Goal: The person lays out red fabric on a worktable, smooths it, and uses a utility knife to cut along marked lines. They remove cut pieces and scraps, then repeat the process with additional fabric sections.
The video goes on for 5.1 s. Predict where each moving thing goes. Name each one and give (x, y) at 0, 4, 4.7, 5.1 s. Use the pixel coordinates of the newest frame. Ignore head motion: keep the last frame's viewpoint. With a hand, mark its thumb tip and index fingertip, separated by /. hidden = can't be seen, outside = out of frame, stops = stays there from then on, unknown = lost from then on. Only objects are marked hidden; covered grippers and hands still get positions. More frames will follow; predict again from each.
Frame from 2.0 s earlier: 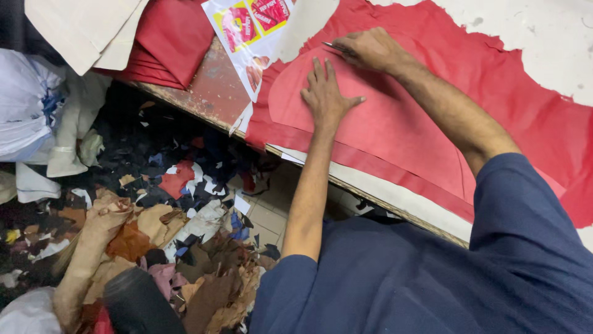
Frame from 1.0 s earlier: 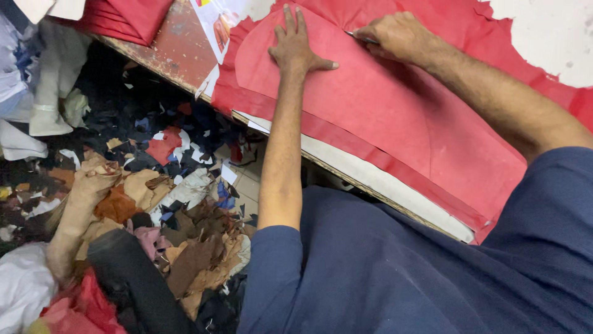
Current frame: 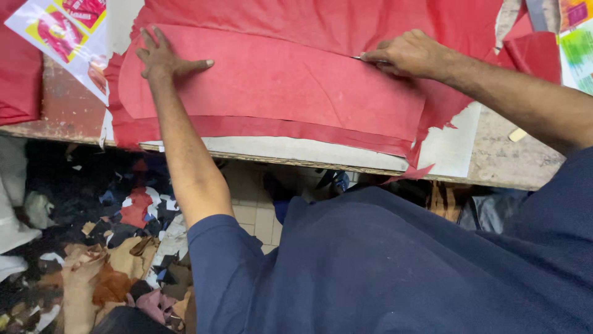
teal utility knife: (371, 59) (333, 32) (187, 46) (118, 52)
left hand: (215, 65)/(151, 20) (145, 86)/(131, 70) (207, 87)/(178, 73) (211, 90)/(175, 69)
right hand: (382, 69)/(359, 57) (344, 37)/(336, 34) (149, 83)/(141, 89) (150, 81)/(144, 86)

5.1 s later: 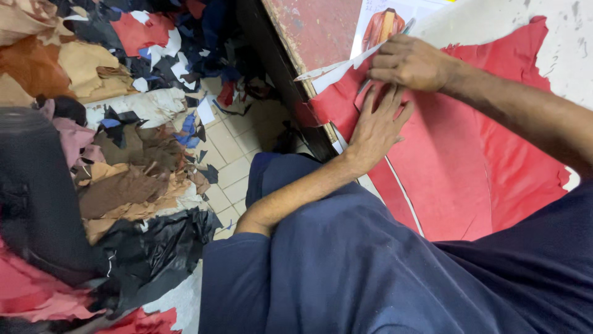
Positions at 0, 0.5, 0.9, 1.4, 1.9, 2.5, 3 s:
teal utility knife: (403, 32) (427, 45) (445, 58) (534, 89) (415, 104) (401, 68) (462, 161)
large red leather hide with ragged edges: (511, 148) (511, 148) (511, 148) (555, 172) (526, 166) (505, 157) (480, 184)
wide light red leather panel with rounded end: (435, 162) (435, 162) (435, 162) (435, 162) (435, 162) (446, 180) (450, 222)
left hand: (401, 139)/(409, 99) (395, 139)/(406, 94) (390, 137)/(400, 88) (392, 114)/(400, 76) (372, 44)/(372, 32) (367, 44)/(370, 36) (382, 83)/(379, 45)
right hand: (385, 78)/(375, 73) (413, 62)/(405, 52) (429, 68)/(426, 61) (501, 76)/(497, 77) (412, 113)/(417, 100) (406, 84)/(408, 76) (449, 157)/(467, 148)

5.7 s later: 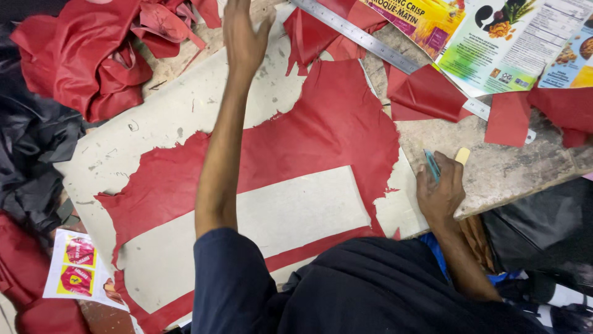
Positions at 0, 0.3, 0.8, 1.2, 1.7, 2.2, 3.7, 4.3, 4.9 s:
large red leather hide with ragged edges: (273, 150) (261, 145) (253, 142) (254, 158) (263, 186) (260, 194) (241, 205) stops
left hand: (270, 18)/outside (136, 169)/(103, 174) (129, 214)/(123, 225) (125, 246)/(119, 253) (126, 267)/(120, 274) (127, 244)/(113, 252) (203, 251)/(186, 216) (252, 194)/(217, 178) (390, 233)/(370, 182)
right hand: (423, 168)/(436, 155) (396, 188)/(404, 181) (382, 198)/(386, 187) (416, 221)/(399, 209) (406, 237)/(403, 226) (292, 234)/(295, 209) (173, 264)/(153, 247) (378, 208)/(396, 184) (447, 140)/(457, 125)

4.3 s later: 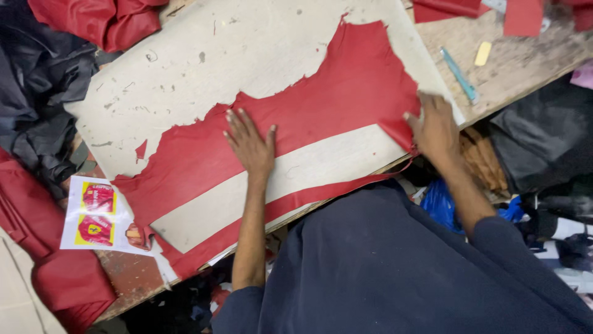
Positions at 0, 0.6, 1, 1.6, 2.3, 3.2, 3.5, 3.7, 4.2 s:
small red leather piece with folded corner: (447, 8) (447, 8) (415, 8) (401, 24) outside stops
left hand: (275, 125)/(238, 110) (417, 144)/(395, 94) (397, 88)/(385, 74) (383, 49)/(379, 30) (431, 16)/outside (368, 102)/(336, 87) (363, 92)/(365, 89) (356, 96)/(359, 92) (399, 65)/(379, 39)
right hand: (404, 119)/(420, 93) (467, 41)/(476, 24) (427, 65)/(420, 57) (488, 69)/(480, 61) (575, 10)/outside (475, 8)/outside outside outside unknown

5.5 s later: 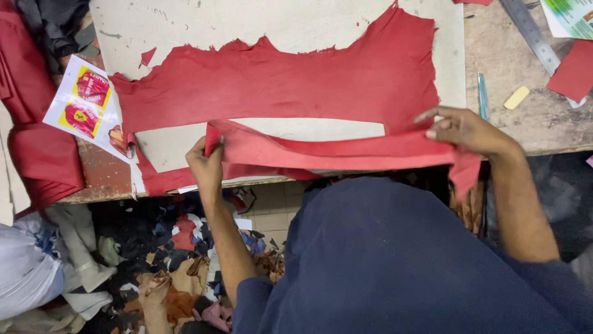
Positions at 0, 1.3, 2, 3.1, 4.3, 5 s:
long light red leather strip with pointed end: (343, 151) (314, 88) (304, 86) (294, 95) (288, 97) (289, 90)
left hand: (220, 137)/(221, 144) (187, 99)/(181, 95) (190, 88)/(176, 80) (246, 104)/(218, 84) (374, 109)/(376, 89) (408, 103)/(382, 76)
right hand: (430, 138)/(419, 126) (406, 107)/(402, 96) (373, 138)/(377, 108) (382, 154)/(396, 125) (437, 104)/(448, 107) (437, 102)/(445, 87)

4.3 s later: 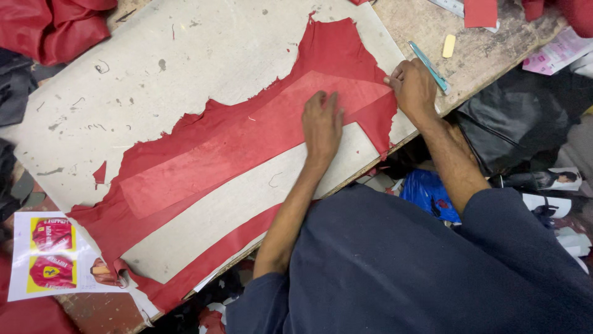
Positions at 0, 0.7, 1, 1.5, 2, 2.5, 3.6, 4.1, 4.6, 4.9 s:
long light red leather strip with pointed end: (255, 141) (254, 134) (257, 126) (268, 91) (270, 92) (254, 117) (251, 134) (245, 137) stops
left hand: (339, 112)/(332, 94) (364, 92)/(330, 81) (361, 92)/(325, 80) (348, 90)/(323, 78) (310, 90)/(284, 95) (218, 122)/(216, 132) unknown
right hand: (388, 81)/(398, 78) (386, 80)/(386, 64) (389, 79)/(388, 68) (368, 89)/(357, 85) (357, 92)/(346, 90) (358, 92)/(346, 89) (364, 95)/(350, 91) (365, 93)/(351, 91) (363, 87)/(352, 86) (312, 101)/(302, 98)

